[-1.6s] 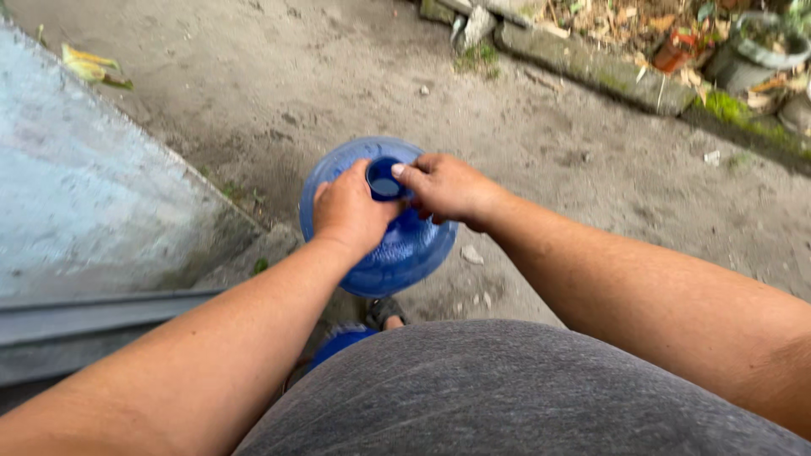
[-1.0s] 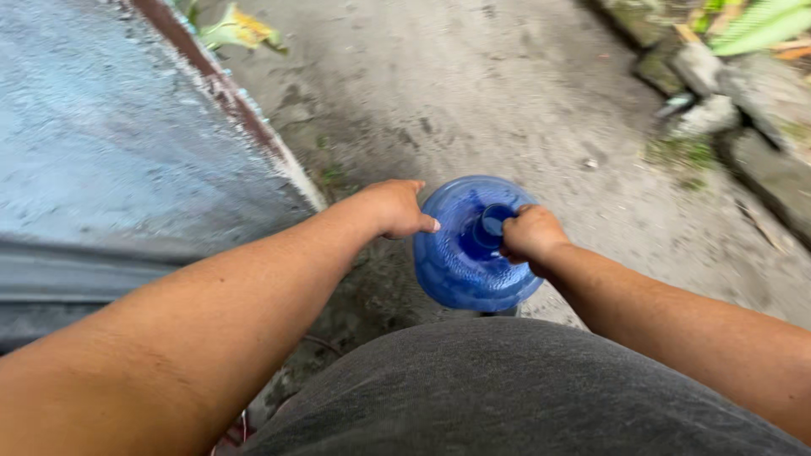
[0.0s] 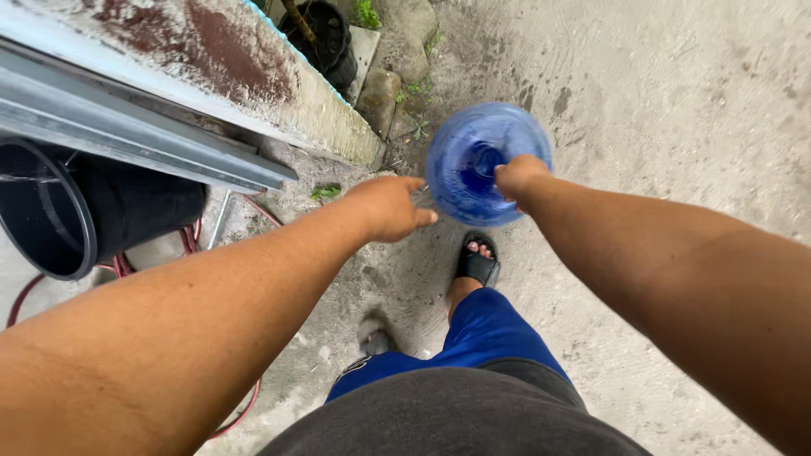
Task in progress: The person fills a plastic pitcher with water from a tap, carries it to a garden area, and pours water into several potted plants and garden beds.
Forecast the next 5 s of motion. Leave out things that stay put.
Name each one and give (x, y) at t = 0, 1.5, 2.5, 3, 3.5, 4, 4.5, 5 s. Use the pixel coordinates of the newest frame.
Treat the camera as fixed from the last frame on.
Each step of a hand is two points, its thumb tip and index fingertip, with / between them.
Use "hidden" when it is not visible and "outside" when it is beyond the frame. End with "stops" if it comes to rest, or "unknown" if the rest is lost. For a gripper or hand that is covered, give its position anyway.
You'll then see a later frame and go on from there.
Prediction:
large blue water jug: (487, 165) hidden hidden hidden hidden (433, 137) stops
translucent plastic pitcher: hidden outside outside outside outside (51, 341) (13, 225) (95, 194)
left hand: (431, 221)/(416, 180) outside/(13, 407) outside outside outside outside outside outside/(23, 205)
right hand: (492, 168)/(505, 191) outside/(7, 412) outside outside outside outside outside outside

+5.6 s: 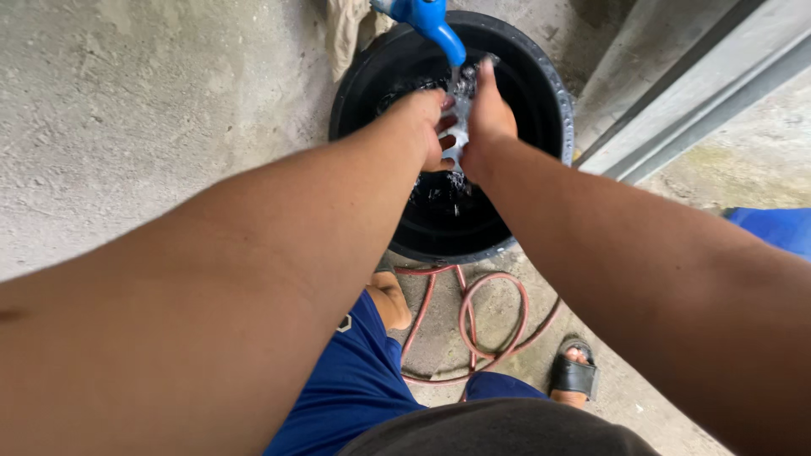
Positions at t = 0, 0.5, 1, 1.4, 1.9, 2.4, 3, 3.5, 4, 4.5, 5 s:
translucent plastic pitcher: (459, 127) (452, 112) (432, 133) (435, 146) (435, 162) (633, 303) outside outside outside outside outside
left hand: (445, 93)/(451, 101) (416, 138)/(406, 140) (407, 166)/(404, 179) (413, 173)/(414, 184) (403, 179)/(388, 194) (551, 300)/(556, 302) outside outside outside outside outside
right hand: (474, 84)/(462, 111) (429, 116)/(514, 112) (421, 177)/(456, 114) (456, 189)/(472, 139) (464, 187)/(452, 183) (665, 322)/(643, 322) outside outside outside outside outside

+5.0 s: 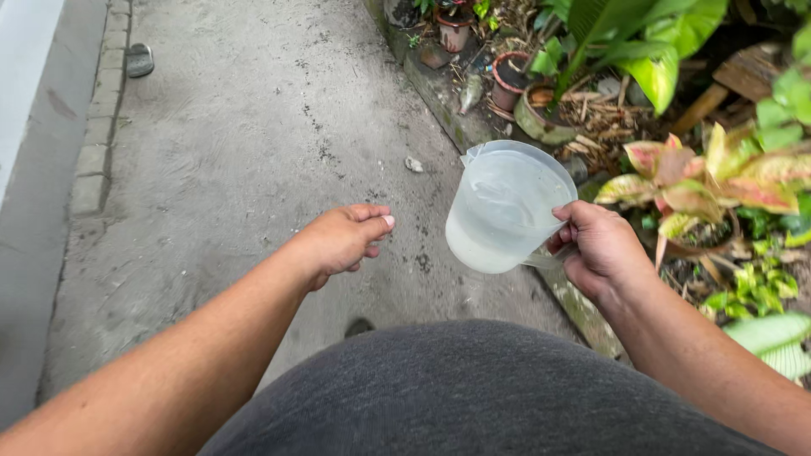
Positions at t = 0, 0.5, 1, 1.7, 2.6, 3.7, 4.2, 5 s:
translucent plastic pitcher: (508, 206) (441, 44) outside outside outside outside outside outside
left hand: (392, 225)/(390, 218) (367, 34)/(372, 40) outside outside outside outside outside outside
right hand: (559, 212)/(565, 218) (482, 42)/(490, 49) outside outside outside outside outside outside

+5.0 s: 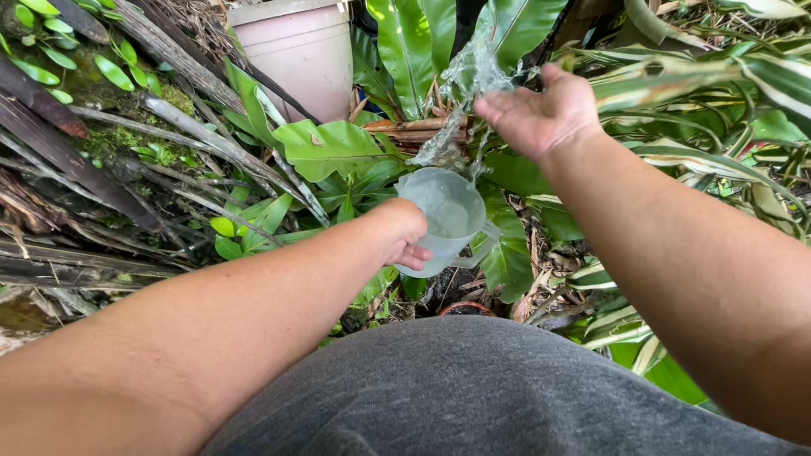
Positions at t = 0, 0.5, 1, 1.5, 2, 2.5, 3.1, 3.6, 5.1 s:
translucent plastic pitcher: (441, 220) (449, 249) (402, 247) (402, 218) (317, 33) (389, 171) (404, 168) (366, 148) (266, 229)
left hand: (418, 230)/(421, 223) (434, 260)/(436, 255) (382, 259)/(386, 249) (371, 209)/(372, 222) (304, 206)/(306, 219) (314, 207)/(303, 193) (344, 210)/(335, 203) (321, 203)/(307, 193) (148, 186)/(159, 192)
right hand: (537, 83)/(505, 100) (466, 226)/(451, 230) (421, 213)/(435, 208) (436, 196)/(450, 210) outside (427, 150)/(432, 159) (407, 113)/(410, 125) (411, 131)/(422, 145) (247, 190)/(279, 198)

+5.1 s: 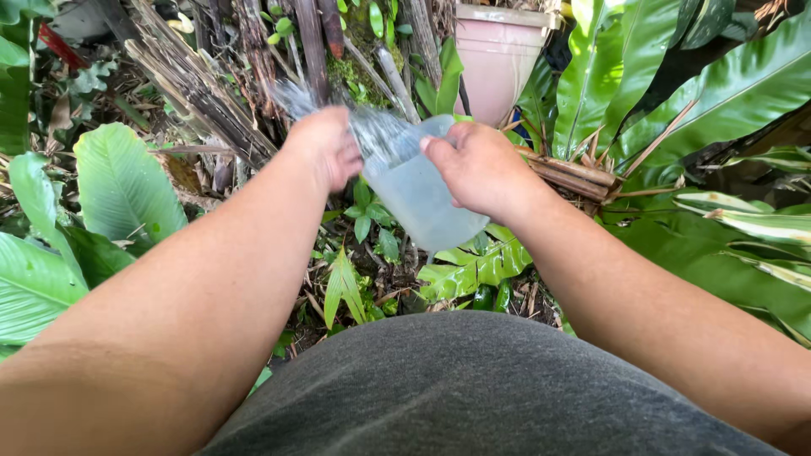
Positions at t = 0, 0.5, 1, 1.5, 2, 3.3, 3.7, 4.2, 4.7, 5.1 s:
translucent plastic pitcher: (427, 187) (486, 290) (433, 193) (469, 272) (200, 272) (313, 193) (368, 175) (413, 183) (444, 262) outside
left hand: (350, 114)/(350, 123) (325, 205)/(327, 204) (394, 167)/(389, 166) (344, 249)/(338, 260) (174, 263)/(179, 274) (270, 197)/(257, 184) (325, 182)/(305, 157) (378, 197)/(387, 173) (399, 270)/(404, 227) outside/(450, 405)
right hand: (435, 149)/(449, 168) (489, 254)/(500, 270) (451, 179)/(451, 190) (474, 251)/(481, 263) (124, 278)/(157, 256) (308, 171)/(316, 182) (383, 167)/(388, 183) (442, 216)/(440, 224) (463, 317)/(462, 314) outside

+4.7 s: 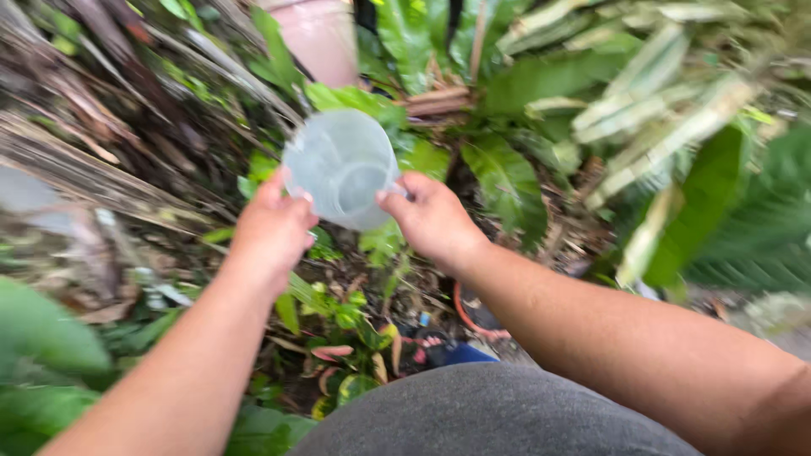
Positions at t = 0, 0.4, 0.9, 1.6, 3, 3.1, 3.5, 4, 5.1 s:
translucent plastic pitcher: (342, 168) (468, 306) (741, 445) outside outside outside outside outside hidden
left hand: (310, 199)/(295, 168) (426, 328)/(413, 269) (691, 452)/(676, 368) outside outside outside outside outside unknown
right hand: (381, 197)/(383, 201) (505, 349)/(501, 347) outside outside outside outside outside outside unknown

